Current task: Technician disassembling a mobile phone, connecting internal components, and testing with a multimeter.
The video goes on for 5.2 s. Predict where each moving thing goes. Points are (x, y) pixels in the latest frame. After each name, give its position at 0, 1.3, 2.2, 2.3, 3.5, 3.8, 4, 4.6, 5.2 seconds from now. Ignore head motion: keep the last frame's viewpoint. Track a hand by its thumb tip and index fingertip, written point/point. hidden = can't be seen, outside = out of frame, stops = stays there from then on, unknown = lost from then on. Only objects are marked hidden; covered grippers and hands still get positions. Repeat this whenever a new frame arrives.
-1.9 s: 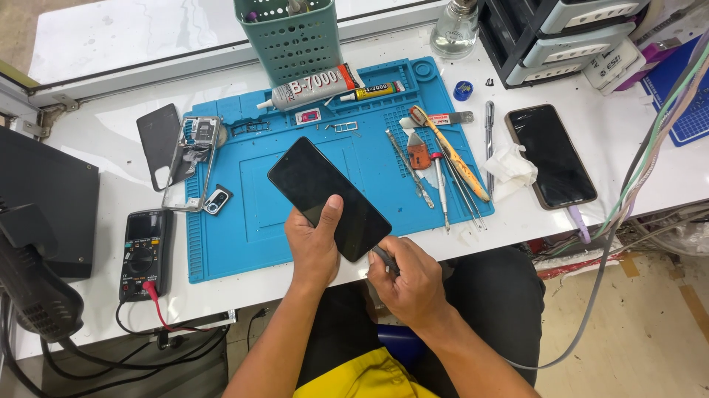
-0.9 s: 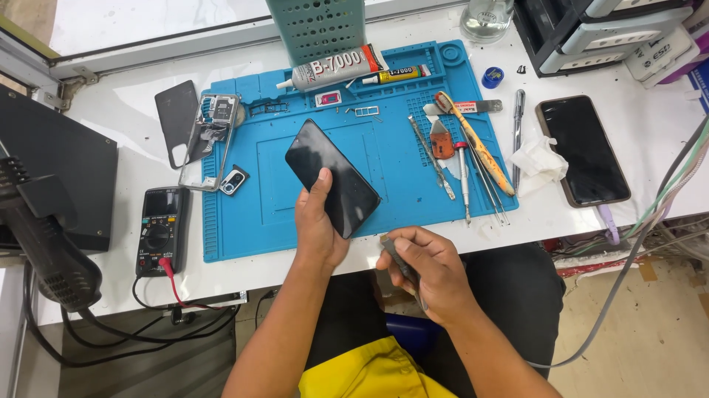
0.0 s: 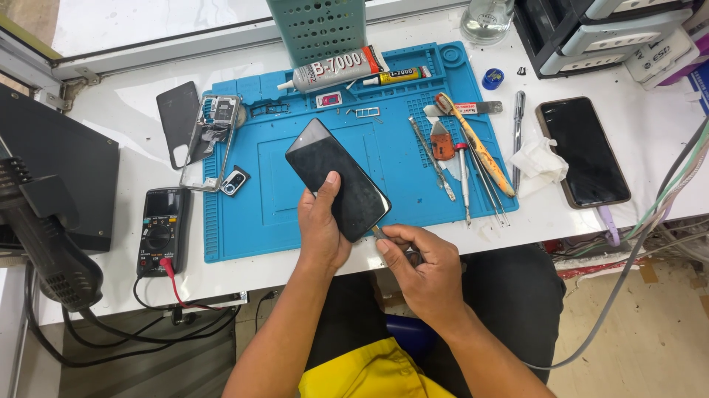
black smartphone with open back: (338, 180) (344, 181) (338, 206) (338, 207) (340, 194) (341, 194) (342, 196) (340, 197) (338, 201)
gray charging cable: (384, 239) (391, 246) (401, 241) (399, 243) (388, 249) stops
left hand: (336, 166)/(339, 172) (350, 182)/(347, 178) (357, 214)/(344, 167) (349, 200)/(352, 169) (332, 182)/(366, 167) (336, 183)/(368, 167) (331, 181)/(368, 167) (335, 185)/(366, 170) (331, 197)/(361, 174)
right hand: (381, 238)/(382, 230) (385, 246)/(386, 240) (406, 241)/(396, 226) (399, 247)/(391, 230) (388, 254)/(389, 244) (390, 254)/(391, 245) (390, 256)/(389, 246) stops

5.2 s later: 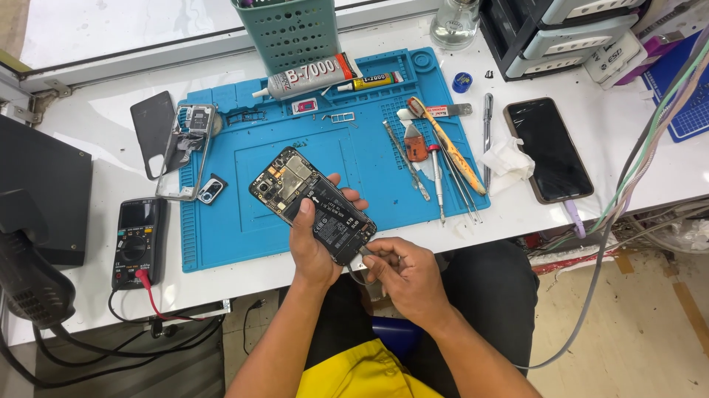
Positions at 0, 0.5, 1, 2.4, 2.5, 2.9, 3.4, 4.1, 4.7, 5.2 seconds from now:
black smartphone with open back: (314, 206) (315, 210) (320, 214) (343, 194) (351, 185) (354, 188) (350, 190) (358, 193) stops
gray charging cable: (367, 254) (379, 260) (397, 262) hidden hidden hidden hidden hidden hidden hidden
black digital multimeter with leads: (140, 243) (140, 243) (140, 243) (140, 243) (140, 243) (138, 236) (241, 259) (311, 256) (290, 258) (229, 265)
left hand: (306, 202)/(337, 178) (293, 201)/(332, 179) (296, 207)/(333, 181) (318, 244)/(321, 221) (259, 241)/(245, 218) (167, 250)/(107, 240) (227, 262)/(260, 253) (295, 255)/(321, 258) (288, 262)/(310, 248) (236, 278)/(244, 250)
right hand: (365, 261)/(364, 249) (366, 257)/(371, 250) (382, 254)/(387, 254) (334, 242)/(359, 178) (354, 237)/(368, 168) (362, 230)/(369, 173) (343, 236)/(356, 189) (316, 286)/(332, 281) (344, 250)/(343, 252) (337, 258)/(337, 253)

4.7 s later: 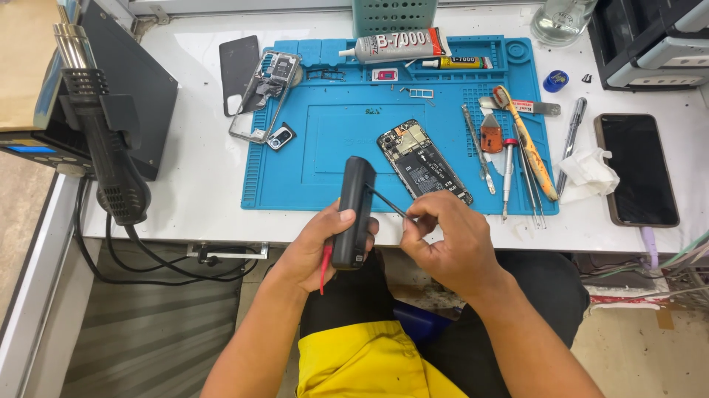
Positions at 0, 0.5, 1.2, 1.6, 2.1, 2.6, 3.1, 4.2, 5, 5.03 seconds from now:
black digital multimeter with leads: (353, 212) (295, 205) (186, 142) (177, 124) (177, 136) (179, 129) (178, 129) (179, 128) (207, 138) (207, 138)
left hand: (351, 215)/(370, 209) (301, 219)/(308, 196) (227, 141)/(177, 139) (221, 118)/(150, 121) (202, 165)/(167, 162) (182, 137)/(194, 161) (187, 138)/(200, 156) (198, 151)/(193, 160) (378, 212)/(371, 215) (386, 213)/(379, 215)
right hand: (409, 216)/(408, 217) (398, 224)/(399, 218) (405, 223)/(407, 219) (403, 228)/(405, 221) (404, 229)/(405, 223) (421, 224)/(422, 222) (432, 223)/(433, 224) (438, 228)/(439, 227) (590, 318)/(591, 313) (583, 317)/(581, 312)

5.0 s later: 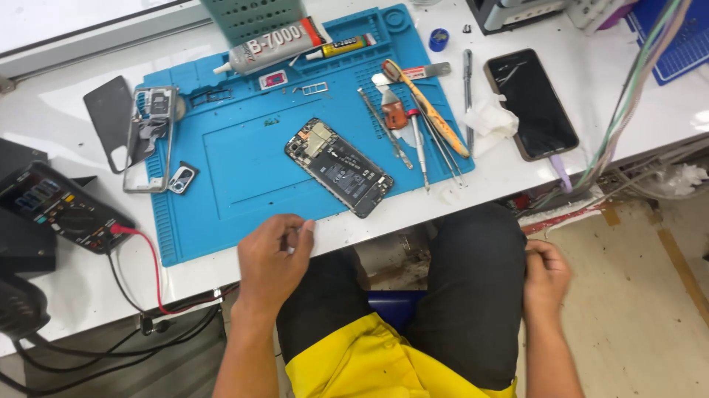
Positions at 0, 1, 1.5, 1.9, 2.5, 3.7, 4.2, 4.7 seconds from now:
gray charging cable: hidden hidden hidden (580, 213) (591, 255) (498, 349) (442, 288) (365, 248)
left hand: (309, 223)/(304, 227) (389, 203)/(381, 181) (387, 199)/(380, 183) (389, 198)/(383, 182) (459, 253)/(462, 236) (519, 359)/(529, 357) (444, 300)/(460, 282) (375, 254)/(368, 263)
right hand: (531, 251)/(528, 247) (527, 237)/(536, 223) (535, 228)/(548, 217) (565, 210)/(576, 199) (616, 224)/(614, 226) (691, 316)/(686, 307) (545, 316)/(532, 312) unknown

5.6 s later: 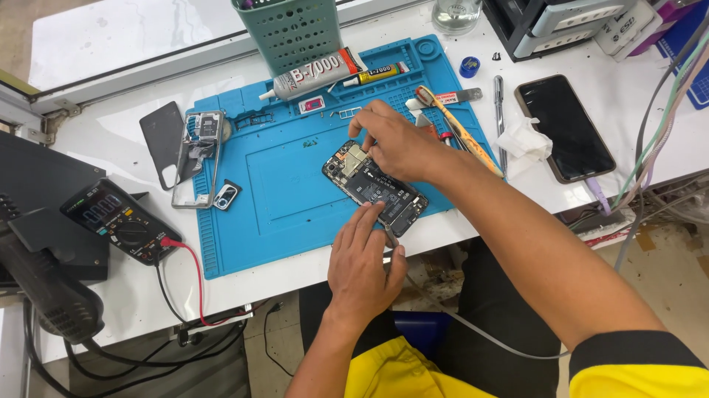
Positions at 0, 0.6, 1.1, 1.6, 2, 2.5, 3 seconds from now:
gray charging cable: (391, 240) (391, 241) (390, 240) (391, 240) (382, 233) (421, 257) (435, 234)
left hand: (399, 247)/(390, 249) (399, 248)/(389, 249) (399, 249)/(388, 250) (398, 249)/(388, 250) (387, 241)/(389, 246) (435, 271)/(422, 271) (404, 234)/(399, 202)
right hand: (379, 150)/(356, 139) (377, 150)/(353, 145) (364, 148)/(342, 141) (378, 153)/(357, 142) (385, 164)/(382, 158) (434, 268)/(422, 266) (438, 243)/(435, 226)

